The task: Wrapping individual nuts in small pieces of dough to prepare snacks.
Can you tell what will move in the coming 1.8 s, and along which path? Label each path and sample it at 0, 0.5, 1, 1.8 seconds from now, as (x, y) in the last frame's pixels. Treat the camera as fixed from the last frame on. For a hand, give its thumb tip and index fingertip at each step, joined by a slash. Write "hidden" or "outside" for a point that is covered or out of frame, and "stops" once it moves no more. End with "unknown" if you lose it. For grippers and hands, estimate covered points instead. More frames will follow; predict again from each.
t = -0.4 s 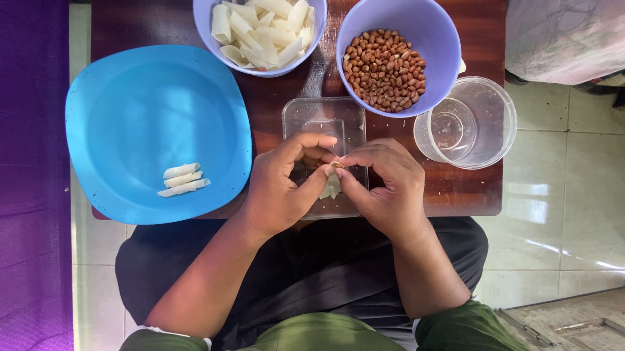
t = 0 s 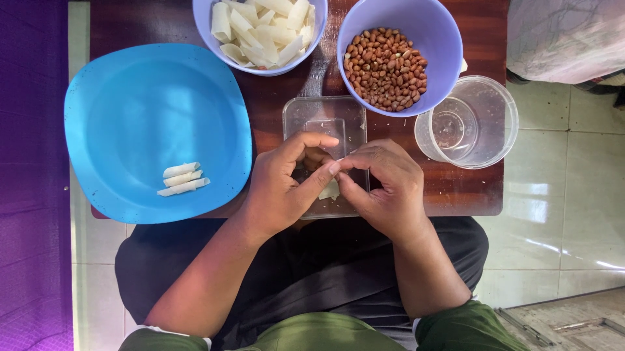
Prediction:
left hand: (335, 165)/(337, 145) (335, 171)/(337, 149) (337, 171)/(337, 153) (333, 169)/(331, 159)

